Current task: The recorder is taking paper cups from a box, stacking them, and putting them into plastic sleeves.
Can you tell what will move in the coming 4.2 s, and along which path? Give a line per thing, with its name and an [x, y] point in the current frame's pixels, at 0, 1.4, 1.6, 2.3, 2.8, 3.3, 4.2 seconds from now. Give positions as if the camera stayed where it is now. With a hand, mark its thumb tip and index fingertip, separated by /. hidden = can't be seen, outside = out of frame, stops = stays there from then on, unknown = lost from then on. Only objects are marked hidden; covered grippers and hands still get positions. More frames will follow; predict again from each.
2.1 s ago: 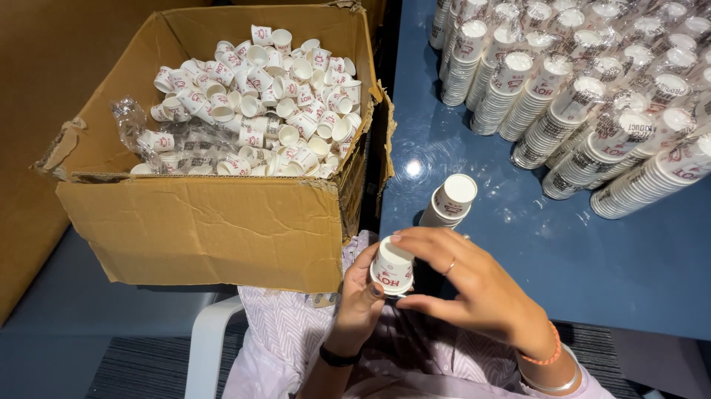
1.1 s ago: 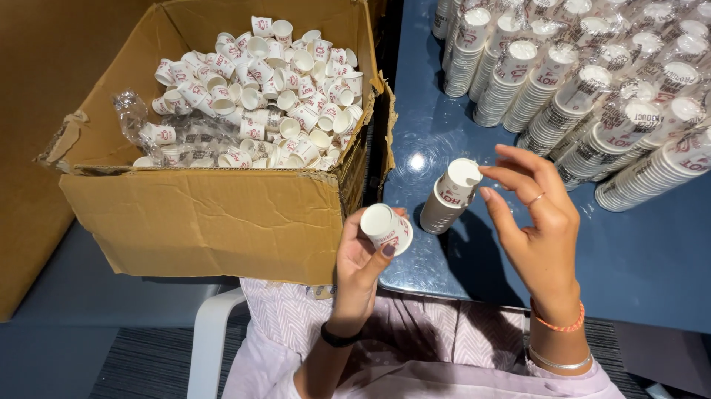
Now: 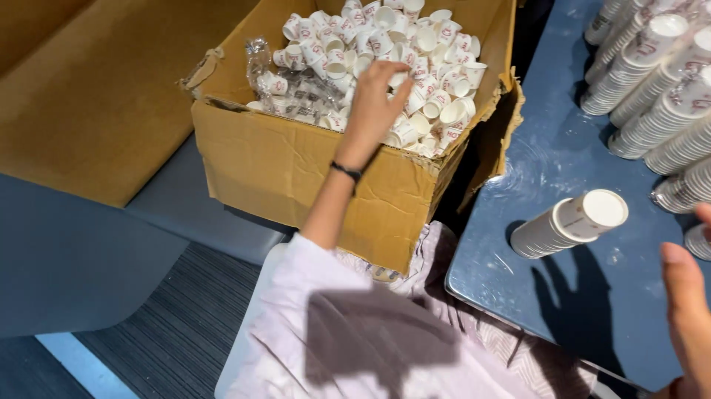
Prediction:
clear printed plastic sleeve: [306, 100] [307, 91] [304, 94] [365, 50] [572, 340] [581, 349] outside
left hand: [407, 86]/[404, 71] [341, 112]/[333, 95] [335, 103]/[329, 91] [316, 48]/[315, 42] [510, 231]/[510, 217] [527, 251]/[534, 237] [550, 179]/[556, 173]
right hand: [669, 255]/[663, 252] [690, 264]/outside [680, 266]/outside outside [609, 275]/[636, 223] [602, 257]/[626, 253] [633, 213]/[626, 182]

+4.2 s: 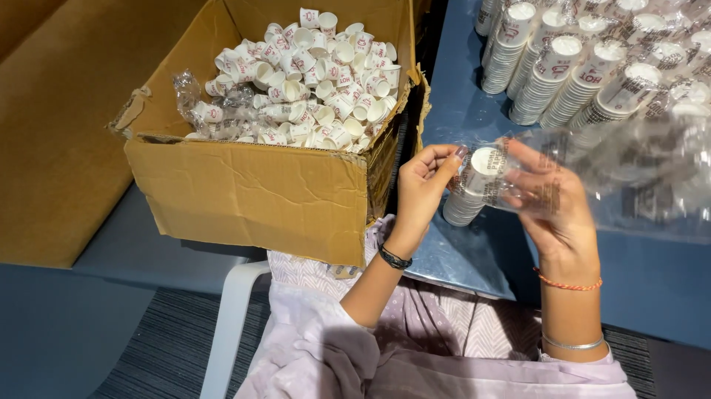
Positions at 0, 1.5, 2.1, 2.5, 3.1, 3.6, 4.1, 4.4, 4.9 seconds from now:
tall stack of white paper cups: [472, 188] [473, 187] [460, 168] [453, 155] [447, 153] [449, 155] [449, 161] [454, 166] [462, 130]
clear printed plastic sleeve: [583, 177] [476, 178] [462, 167] [453, 155] [447, 153] [449, 155] [449, 161] [454, 166] [461, 127]
left hand: [458, 158]/[463, 152] [458, 205]/[453, 170] [455, 217]/[448, 177] [452, 202]/[436, 201] [449, 204]/[446, 197] [444, 197]/[438, 185] [447, 199]/[435, 200] [458, 203]/[445, 206] [480, 169]/[463, 134]
right hand: [522, 172]/[514, 149] [475, 208]/[482, 164] [478, 188]/[483, 170] [470, 192]/[479, 185] [465, 208]/[453, 189] [464, 198]/[476, 190] [457, 207]/[471, 181] [469, 195]/[481, 175] [494, 228]/[508, 174]

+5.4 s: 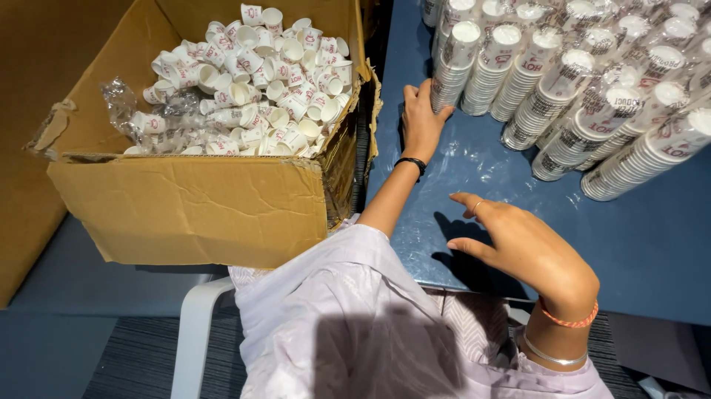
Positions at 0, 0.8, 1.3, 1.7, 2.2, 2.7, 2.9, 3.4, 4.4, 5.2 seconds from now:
white paper cup with red print: hidden hidden hidden hidden hidden [299, 115] [293, 82] [427, 198] [425, 207] [423, 223]
white paper cup with red print: hidden hidden hidden hidden hidden hidden [274, 84] [412, 198] [397, 197] [402, 194]
white paper cup with red print: hidden hidden hidden hidden hidden [268, 121] [265, 107] [405, 220] [393, 227] [395, 224]
left hand: [449, 111]/[432, 80] [351, 82]/[345, 71] [313, 164]/[311, 148] [312, 166]/[300, 155] [305, 149]/[295, 145] [290, 122]/[288, 109] [281, 96]/[283, 78] [406, 205]/[420, 183] [374, 203]/[400, 189] [383, 202]/[399, 190]
right hand: [453, 245]/[453, 193] [438, 250]/[450, 201] [437, 252]/[445, 205] [436, 249]/[444, 203] [438, 250]/[443, 202] [435, 251]/[442, 203] [430, 237]/[440, 197] [420, 208]/[422, 176] [420, 219]/[418, 183] [454, 227]/[467, 194]

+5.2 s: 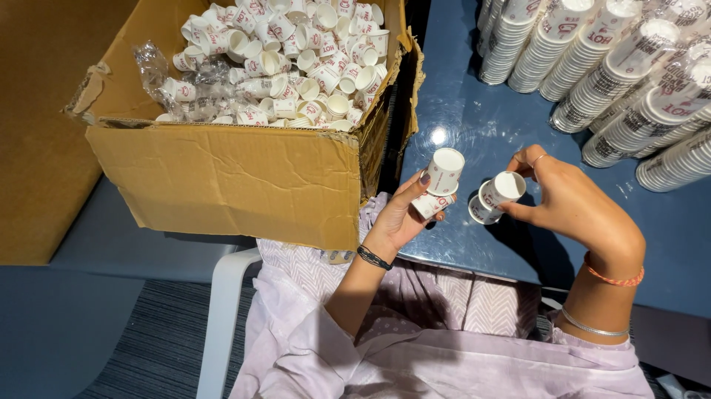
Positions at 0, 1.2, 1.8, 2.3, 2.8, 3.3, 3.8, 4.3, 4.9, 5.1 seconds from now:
white paper cup with red print: [444, 172] [483, 200] [474, 195] hidden hidden hidden hidden hidden hidden hidden
white paper cup with red print: [432, 203] [439, 194] [435, 188] [481, 185] [466, 191] stops
left hand: [424, 179]/[440, 168] [427, 170]/[454, 179] [413, 171]/[430, 171] [411, 165]/[432, 172] [369, 46]/[375, 47] [349, 97]/[339, 65] [345, 95]/[342, 55] [342, 108]/[338, 77] [330, 96]/[326, 80] [332, 99]/[322, 70]
right hand: [502, 207]/[518, 173] [488, 214]/[484, 174] [449, 217]/[442, 171] [489, 205]/[475, 174] [489, 196]/[485, 159] [491, 191]/[492, 154] [495, 180]/[497, 146] [490, 184]/[490, 146] [486, 185]/[490, 149] [489, 184]/[495, 148]

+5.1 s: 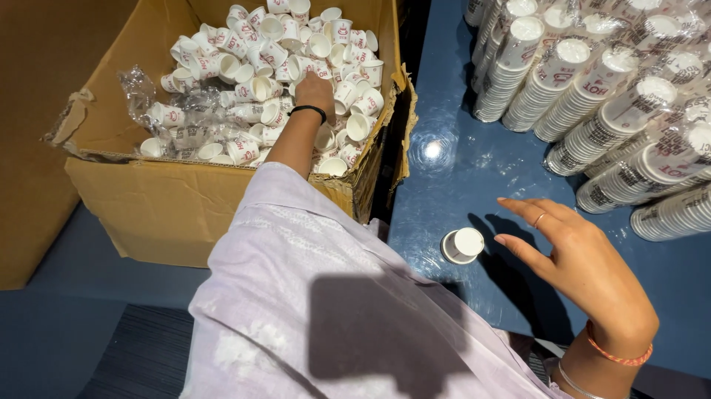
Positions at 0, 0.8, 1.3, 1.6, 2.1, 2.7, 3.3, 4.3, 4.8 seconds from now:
white paper cup with red print: hidden [456, 234] [498, 240] [479, 253] hidden hidden hidden hidden hidden
white paper cup with red print: hidden [415, 197] [410, 231] [436, 249] [458, 265] [478, 252] hidden hidden hidden
white paper cup with red print: hidden [418, 232] [421, 251] [411, 261] [424, 274] [422, 247] [494, 248] [473, 252] hidden
white paper cup with red print: hidden hidden hidden hidden hidden [410, 231] [404, 220] [496, 250] [475, 236]
left hand: [329, 123]/[318, 94] [436, 254]/[435, 207] [426, 263]/[423, 230] [383, 253]/[416, 228] [384, 268]/[428, 232] [383, 245]/[419, 214] [406, 244]/[396, 209] [413, 230]/[406, 190] [341, 123]/[346, 75]
right hand: [494, 240]/[500, 201] [448, 252]/[465, 210] [497, 254]/[491, 221] [467, 271]/[471, 226] [461, 288]/[450, 239] [461, 278]/[471, 227] [507, 265]/[494, 223] [497, 278]/[498, 240] [483, 260]/[479, 197]

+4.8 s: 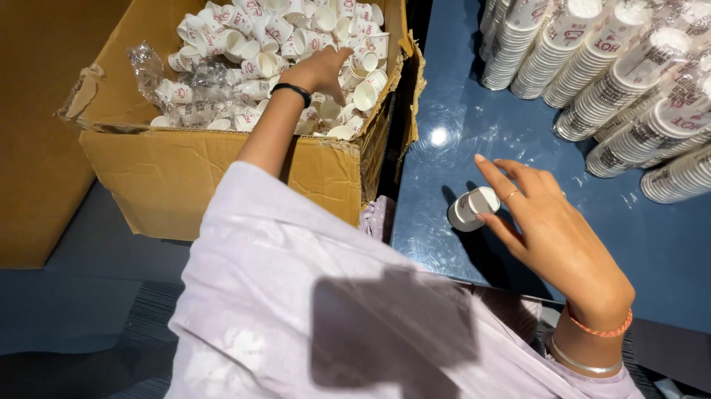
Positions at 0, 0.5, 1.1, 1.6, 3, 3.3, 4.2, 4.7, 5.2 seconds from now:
white paper cup with red print: hidden hidden [337, 39] [449, 215] [492, 189] [478, 197] hidden hidden hidden
white paper cup with red print: hidden hidden hidden [437, 184] [414, 183] [430, 188] [440, 192] [491, 184] [484, 192]
white paper cup with red print: hidden hidden [320, 41] [424, 218] [394, 206] [391, 210] [399, 219] [406, 204] [464, 183]
left hand: [343, 98]/[348, 49] [331, 118]/[348, 99] [320, 42]/[318, 30] [427, 204]/[433, 190] [400, 205]/[397, 177] [399, 202]/[405, 172] [409, 215]/[413, 190] [412, 218]/[407, 174] [482, 207]/[471, 167]
right hand: [483, 220]/[479, 157] [490, 210]/[493, 146] [514, 201]/[527, 159] [461, 221]/[475, 187] [490, 204]/[501, 177] [465, 212]/[475, 172] [471, 213]/[484, 174] [490, 197]/[502, 167] [509, 189]/[528, 162]

